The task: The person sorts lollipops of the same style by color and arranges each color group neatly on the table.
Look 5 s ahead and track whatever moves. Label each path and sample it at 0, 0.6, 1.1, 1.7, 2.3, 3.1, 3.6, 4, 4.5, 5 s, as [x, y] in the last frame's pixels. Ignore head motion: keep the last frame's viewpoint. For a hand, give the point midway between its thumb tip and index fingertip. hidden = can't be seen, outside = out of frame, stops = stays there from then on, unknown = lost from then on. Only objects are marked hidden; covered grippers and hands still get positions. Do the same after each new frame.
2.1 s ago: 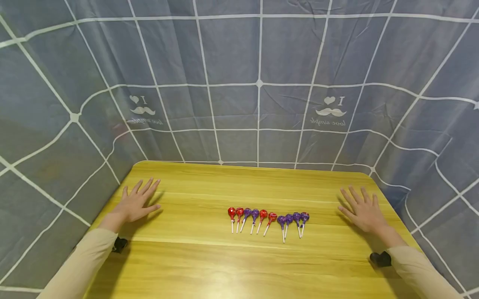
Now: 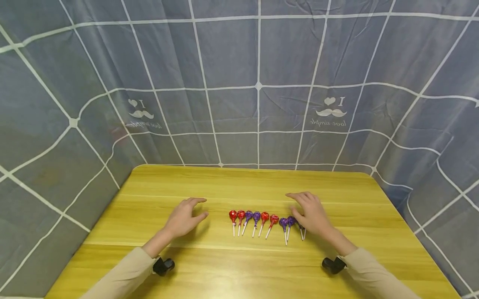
red lollipop: [233, 217] [233, 217] [233, 217] [234, 219] [234, 219] [233, 220] [230, 219] [228, 214] [227, 204] [222, 191]
red lollipop: [273, 221] [273, 221] [273, 221] [275, 222] [276, 223] [275, 222] [276, 219] [275, 214] [271, 201] [264, 186]
left hand: [204, 206] [223, 208] [230, 212] [233, 218] [233, 218] [232, 220] [230, 220] [227, 214] [226, 204] [222, 190]
right hand: [286, 201] [273, 213] [271, 220] [272, 223] [272, 224] [271, 223] [273, 220] [271, 214] [267, 201] [261, 186]

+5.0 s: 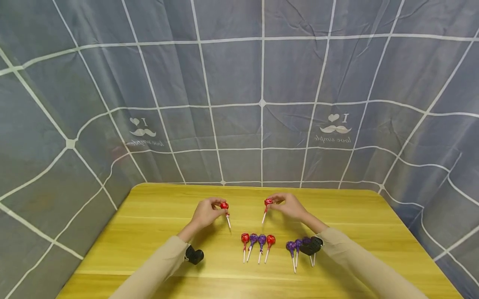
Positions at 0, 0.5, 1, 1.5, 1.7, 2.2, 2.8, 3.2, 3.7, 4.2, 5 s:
red lollipop: [225, 208] [227, 197] [230, 192] [235, 187] [235, 187] [240, 188] stops
red lollipop: [268, 203] [259, 193] [253, 190] [248, 188] stops
left hand: [224, 207] [226, 197] [229, 191] [233, 187] [234, 186] [238, 187] [239, 188] [239, 188] [238, 188] [235, 186] [227, 188]
right hand: [265, 203] [256, 194] [250, 190] [245, 188] [245, 188] [243, 187] [244, 188] [244, 188] [245, 189] [247, 187] [256, 188]

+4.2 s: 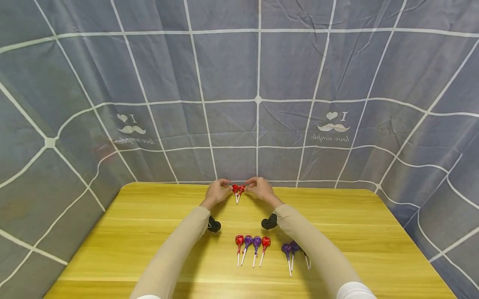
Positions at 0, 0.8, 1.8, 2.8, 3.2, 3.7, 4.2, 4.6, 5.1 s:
left hand: [229, 186] [222, 188] [234, 214] [248, 233] stops
right hand: [242, 187] [251, 188] [288, 205] [304, 228] [305, 232] [308, 238] stops

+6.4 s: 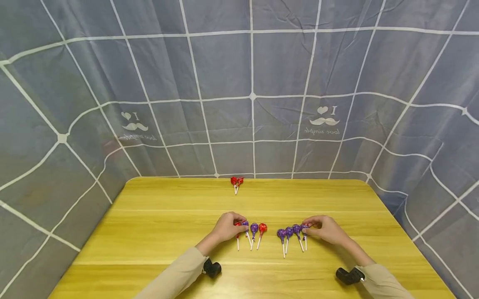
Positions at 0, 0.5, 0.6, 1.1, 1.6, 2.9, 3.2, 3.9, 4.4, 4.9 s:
purple lollipop: [245, 225] [245, 223] [244, 222] [243, 220] [236, 214] [232, 197] stops
purple lollipop: [305, 228] [304, 223] [303, 222] [292, 215] [275, 210] [244, 196] [242, 195] [238, 199] stops
left hand: [245, 225] [244, 223] [244, 222] [242, 219] [235, 213] [231, 196] stops
right hand: [301, 227] [300, 222] [299, 221] [287, 214] [272, 209] [241, 195] [239, 194] [236, 198] stops

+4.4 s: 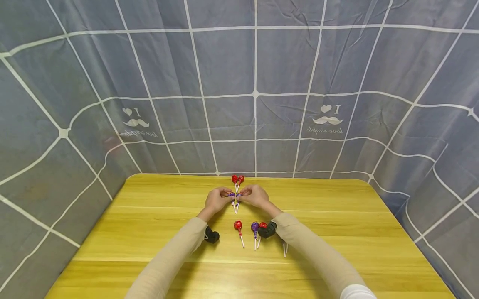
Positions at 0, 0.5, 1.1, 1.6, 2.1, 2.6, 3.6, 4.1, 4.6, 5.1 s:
left hand: [230, 195] [229, 196] [227, 196] [222, 195] [224, 204] [224, 213] [233, 221] stops
right hand: [236, 196] [237, 197] [240, 196] [249, 196] [259, 203] [270, 208] [289, 217] [283, 221] [273, 223] [267, 224]

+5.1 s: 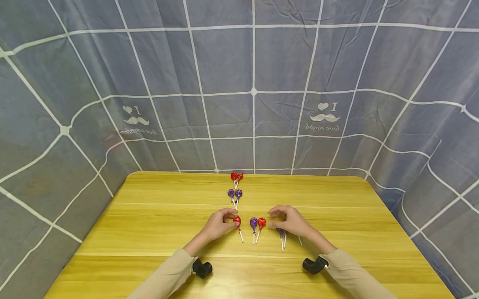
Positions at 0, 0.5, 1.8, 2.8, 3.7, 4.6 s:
red lollipop: [237, 222] [238, 222] [239, 222] [240, 223] [240, 208] [245, 186]
red lollipop: [262, 223] [262, 224] [261, 224] [262, 223] [265, 206] [261, 186]
left hand: [236, 219] [237, 218] [237, 223] [238, 227] [239, 208] [244, 186]
right hand: [266, 220] [261, 220] [258, 224] [259, 224] [263, 206] [260, 185]

